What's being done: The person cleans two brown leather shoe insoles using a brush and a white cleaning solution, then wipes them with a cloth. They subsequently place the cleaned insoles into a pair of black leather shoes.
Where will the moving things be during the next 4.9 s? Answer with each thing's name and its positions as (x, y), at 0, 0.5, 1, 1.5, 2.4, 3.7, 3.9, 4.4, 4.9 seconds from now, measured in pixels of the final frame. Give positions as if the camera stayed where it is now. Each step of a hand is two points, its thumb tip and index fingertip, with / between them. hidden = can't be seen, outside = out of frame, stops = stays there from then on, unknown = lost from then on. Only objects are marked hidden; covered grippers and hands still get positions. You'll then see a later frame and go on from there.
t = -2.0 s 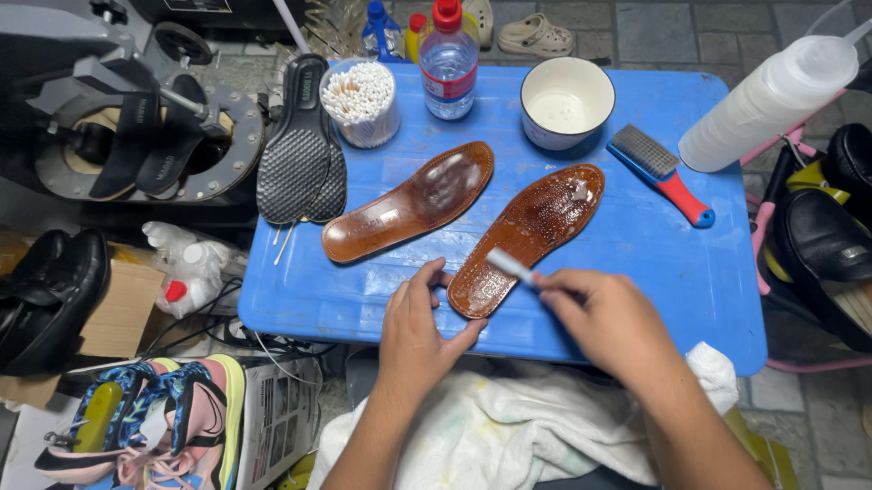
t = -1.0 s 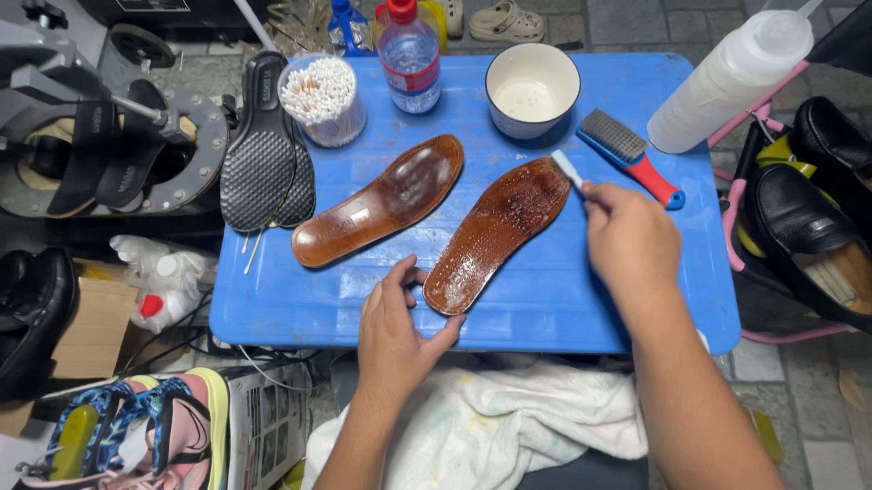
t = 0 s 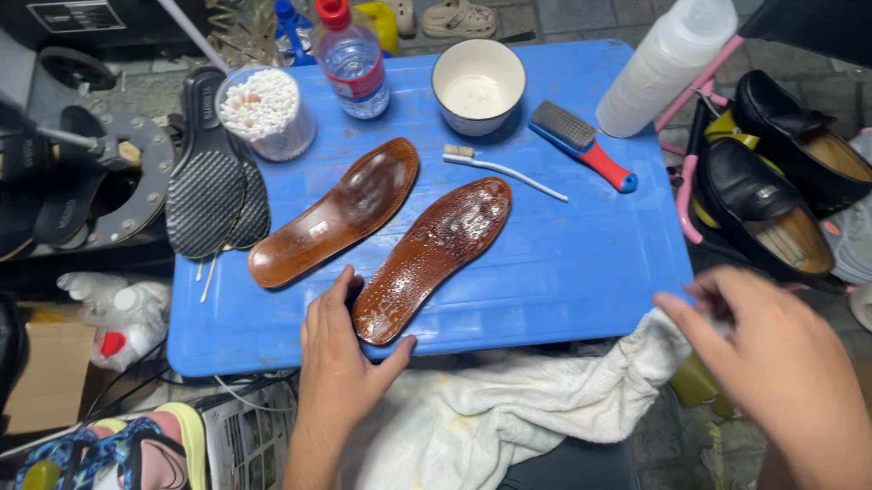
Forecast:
brown leather insole: (432, 257) (430, 274) (420, 288) (447, 259) (443, 267) (431, 277) (429, 272) (426, 282) (450, 284)
white towel: (504, 408) (538, 373) (472, 370) (409, 411) (391, 421) (462, 386) (454, 392) (447, 394) (575, 420)
left hand: (409, 341)/(344, 268) (394, 343)/(349, 265) (403, 369)/(358, 286) (417, 368)/(359, 278) (414, 362)/(340, 270) (415, 360)/(350, 280) (414, 362)/(353, 277) (407, 355)/(359, 284) (394, 348)/(373, 330)
right hand: (653, 304)/(693, 293) (672, 272)/(650, 256) (484, 259)/(481, 209) (421, 352)/(394, 307) (427, 370)/(369, 328) (521, 290)/(491, 229) (499, 294)/(462, 232) (490, 312)/(433, 273) (707, 450)/(675, 443)

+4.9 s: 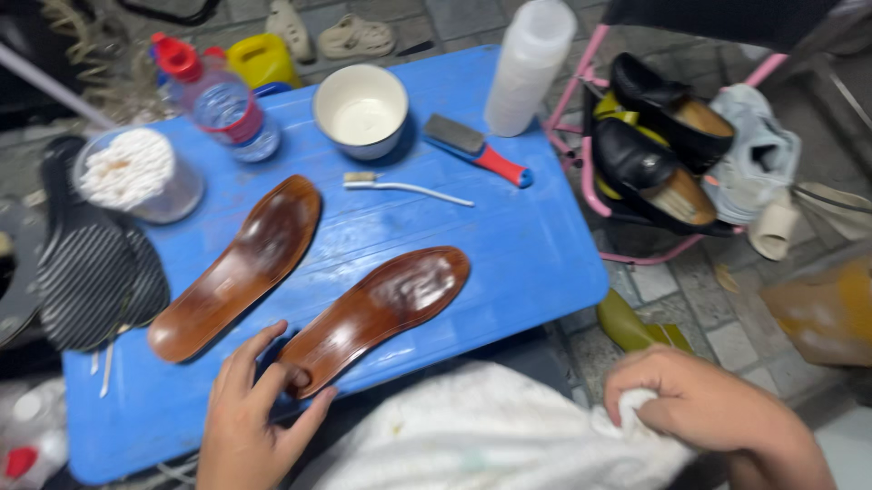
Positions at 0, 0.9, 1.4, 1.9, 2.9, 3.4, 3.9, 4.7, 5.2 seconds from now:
brown leather insole: (372, 312) (393, 298) (381, 291) (361, 294) (262, 375) stops
white towel: (490, 436) (457, 448) stops
black leather loafer: (650, 174) (650, 174) (653, 185) (688, 173) (357, 274) (357, 274) (357, 274) (433, 250) (438, 292)
black leather loafer: (670, 109) (670, 109) (670, 109) (670, 109) (670, 109) (670, 109) (691, 126) (578, 214) (506, 228)
black textured insole: (79, 259) (79, 259) (79, 259) (79, 259) (79, 259) (75, 273) (71, 284) (109, 251) (109, 251)
left hand: (327, 391)/(300, 377) (427, 358)/(406, 277) (397, 311)/(381, 270) (373, 273)/(335, 271) (85, 364)/(32, 373) unknown
right hand: (642, 417)/(615, 417) (688, 229)/(698, 225) (668, 225)/(690, 221) (710, 264)/(716, 257) (578, 213)/(583, 207) (584, 147)/(601, 152) (727, 158)/(705, 157) (668, 269)/(648, 236) (588, 257)/(596, 231)

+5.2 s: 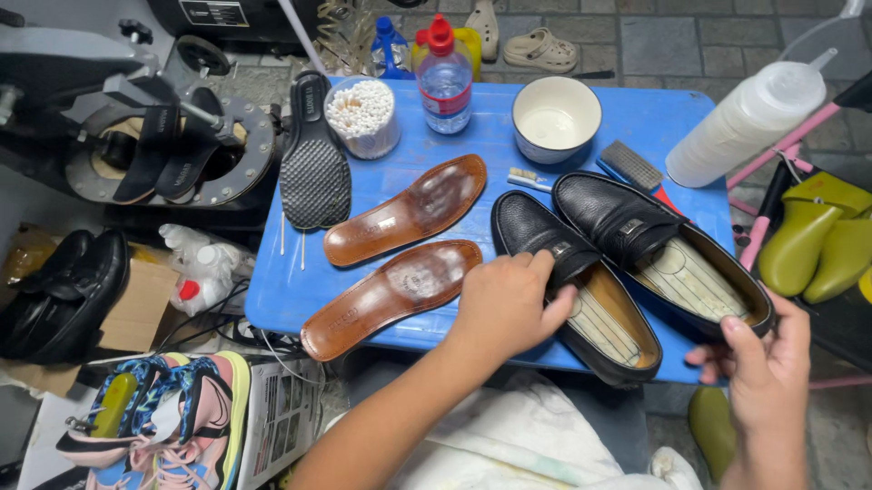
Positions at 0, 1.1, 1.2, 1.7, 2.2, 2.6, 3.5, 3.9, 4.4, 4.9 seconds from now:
black leather loafer: (575, 286) (586, 271) stops
black leather loafer: (661, 253) (671, 239) stops
black textured insole: (313, 157) (267, 249) (280, 308) (495, 355) (598, 368) (713, 372) (636, 309) (609, 292) (604, 303) (595, 298)
black textured insole: hidden hidden hidden (432, 314) (504, 359) (487, 303) (521, 355) stops
left hand: (574, 290)/(544, 276) (263, 239)/(253, 224) (264, 355)/(253, 328) (434, 347)/(444, 299) (475, 325)/(495, 313) (469, 270)/(472, 251) (535, 290)/(526, 288) (539, 296)/(527, 283) (541, 303)/(527, 290) (541, 305)/(528, 298)
right hand: (731, 320)/(751, 296) (712, 349)/(774, 330) (624, 377)/(703, 352) (507, 428)/(559, 334) (615, 446)/(662, 366) (705, 420)/(771, 339) (654, 334)/(681, 345) (592, 303)/(616, 303) (609, 343)/(608, 285) (578, 310)/(590, 284)

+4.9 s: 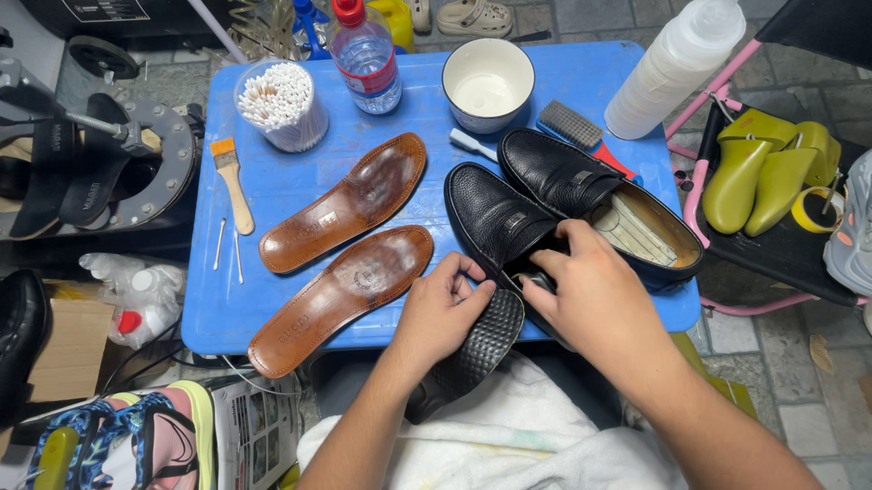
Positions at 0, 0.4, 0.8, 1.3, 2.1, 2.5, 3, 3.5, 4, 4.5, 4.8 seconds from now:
black leather loafer: (518, 241) (518, 241) (518, 241) (518, 241) (518, 241) (515, 242) (529, 246) (528, 283) (522, 297) (504, 308) (504, 308)
black textured insole: (534, 272) (544, 275) (547, 276) (546, 269) (530, 270) (543, 271) (559, 272) (582, 291) (585, 304) (557, 310) (543, 309)
black textured insole: (477, 346) (477, 348) (471, 350) (470, 351) (466, 353) (454, 303) (450, 298) (438, 336) (421, 374) (417, 386) (417, 388)
left hand: (490, 286)/(477, 280) (490, 285)/(461, 257) (490, 285)/(447, 233) (490, 287)/(447, 232) (484, 289)/(446, 230) (465, 226)/(448, 201) (463, 211)/(444, 167) (443, 281)/(421, 238) (427, 321)/(410, 290) (425, 338)/(414, 314) (427, 339)/(415, 311)
right hand: (523, 286)/(532, 259) (537, 282)/(560, 267) (554, 298)/(571, 282) (561, 284)/(571, 287) (537, 294)/(551, 272) (564, 308)/(567, 267) (605, 330)/(589, 253) (645, 334)/(629, 299) (648, 347)/(639, 318) (576, 339)/(574, 318) (548, 330)/(548, 309)

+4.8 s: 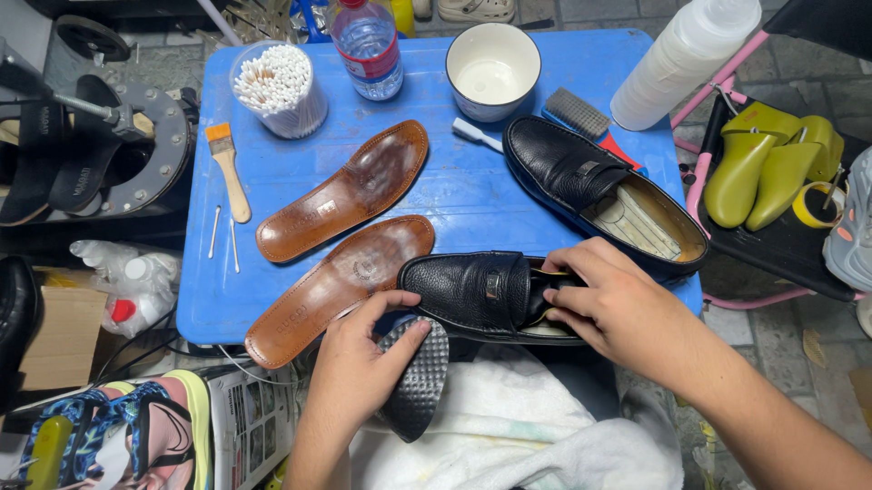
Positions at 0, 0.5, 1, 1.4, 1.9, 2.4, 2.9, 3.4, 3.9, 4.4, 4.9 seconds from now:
black leather loafer: (605, 193) (605, 193) (605, 193) (605, 193) (605, 193) (605, 193) (605, 193) (605, 193) (605, 193) (594, 191) (573, 216)
black textured insole: (545, 299) (572, 300) (558, 299) (561, 310) (586, 311) (555, 301) stops
black textured insole: (416, 377) (410, 381) (526, 415) (524, 430) (548, 385) (531, 418) (575, 382) (641, 308) (713, 259) (708, 252) (692, 231)
left hand: (427, 327)/(414, 299) (422, 329)/(410, 300) (554, 375)/(564, 297) (559, 377)/(555, 308) (549, 315)/(543, 304) (554, 357)/(560, 351) (594, 320)/(581, 317) (581, 253)/(582, 244) (587, 194)/(577, 197) (539, 209)/(617, 148) (527, 247)/(587, 168)
right hand: (550, 320)/(549, 299) (642, 310)/(641, 286) (607, 322)/(602, 303) (607, 341)/(611, 328) (598, 334)/(614, 321) (584, 333)/(604, 337) (641, 338)/(613, 315) (647, 362)/(689, 289) (709, 318)/(780, 212) (712, 304)/(754, 221) (701, 287)/(714, 242)

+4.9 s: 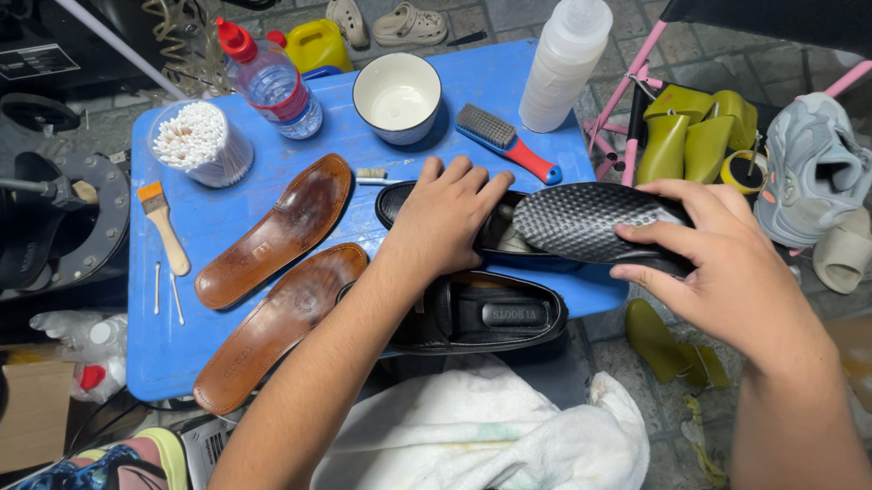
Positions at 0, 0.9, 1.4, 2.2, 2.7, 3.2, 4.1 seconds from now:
white toothbrush: (381, 180) (381, 180) (382, 176) (184, 235) (185, 219) stops
black textured insole: (606, 227) (531, 219) (546, 224) (547, 223) (539, 225) (526, 218) (518, 226)
left hand: (468, 261)/(508, 179) (473, 244)/(468, 175) (368, 175)/(372, 166) (142, 265)/(132, 249) (251, 208)/(258, 217) (481, 272)/(474, 171) (478, 273)/(475, 173)
right hand: (622, 280)/(627, 235) (535, 254)/(542, 225) (546, 267)/(546, 224) (566, 263)/(561, 209) (558, 243)/(554, 216) (522, 243)/(531, 232) (521, 272)/(512, 213)

